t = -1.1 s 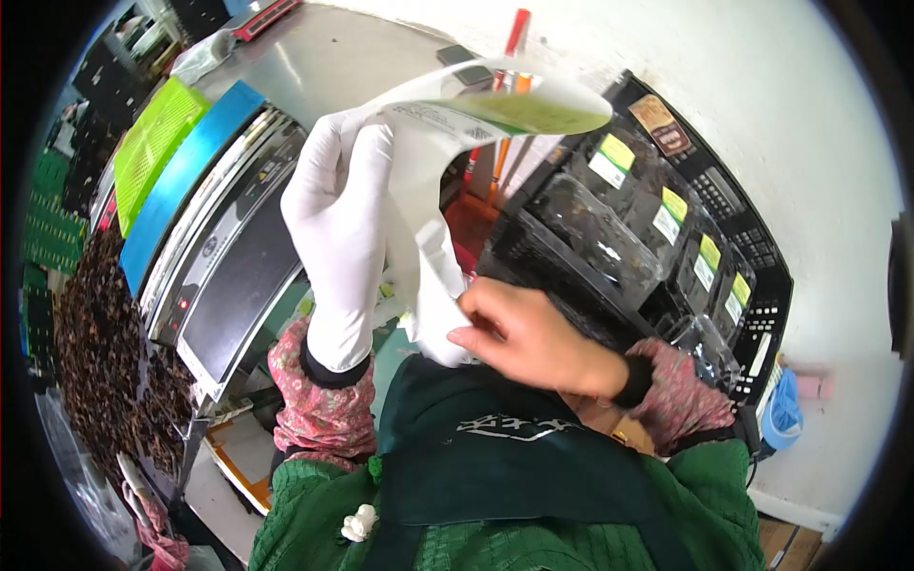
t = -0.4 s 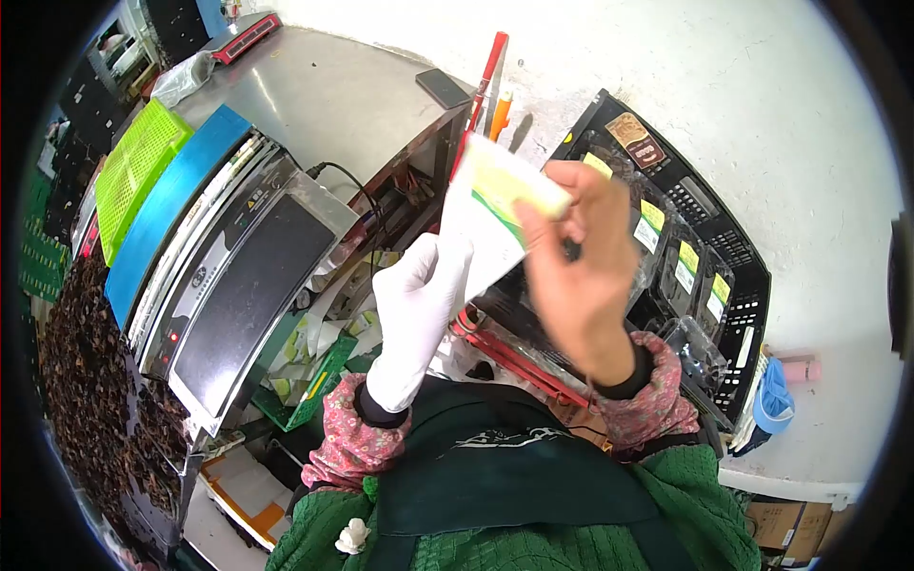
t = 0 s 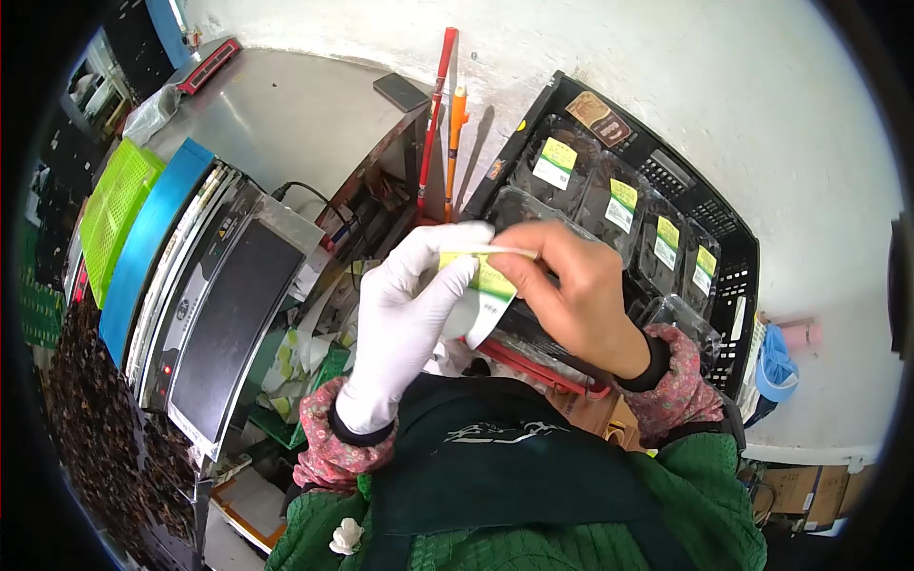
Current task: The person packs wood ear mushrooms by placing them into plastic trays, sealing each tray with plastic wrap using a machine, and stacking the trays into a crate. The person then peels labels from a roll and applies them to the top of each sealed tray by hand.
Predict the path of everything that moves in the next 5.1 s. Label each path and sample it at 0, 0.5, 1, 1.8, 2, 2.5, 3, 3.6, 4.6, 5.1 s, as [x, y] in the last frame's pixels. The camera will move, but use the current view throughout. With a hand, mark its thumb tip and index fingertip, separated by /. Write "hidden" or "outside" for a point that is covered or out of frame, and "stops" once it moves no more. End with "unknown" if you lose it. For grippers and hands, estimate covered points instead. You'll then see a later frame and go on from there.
white label backing strip: [460, 314] [585, 290] [340, 437] [373, 201] [365, 204] [407, 176] [400, 289] [530, 301] [434, 230] [565, 283]
green and white label: [483, 285] [626, 163] [584, 252] [566, 263] [566, 263] [566, 263] [566, 263] [566, 263] [566, 263] hidden
green and white label: hidden hidden hidden hidden hidden [382, 281] [379, 264] [594, 206] [694, 351] [711, 324]
left hand: [470, 265]/[457, 222] [557, 362]/[561, 340] [277, 280]/[257, 255] [337, 7]/outside [301, 22]/outside [382, 256]/[390, 247] [373, 256]/[373, 248] [533, 302]/[531, 291] [432, 249]/[419, 235] [542, 305]/[545, 303]
right hand: [505, 261]/[508, 239] [638, 125]/[629, 131] [560, 228]/[565, 222] [432, 355]/[407, 227] [404, 263]/[413, 200] [418, 141]/[437, 99] [409, 257]/[407, 227] [609, 175]/[611, 176] [679, 344]/[683, 320] [648, 280]/[658, 222]

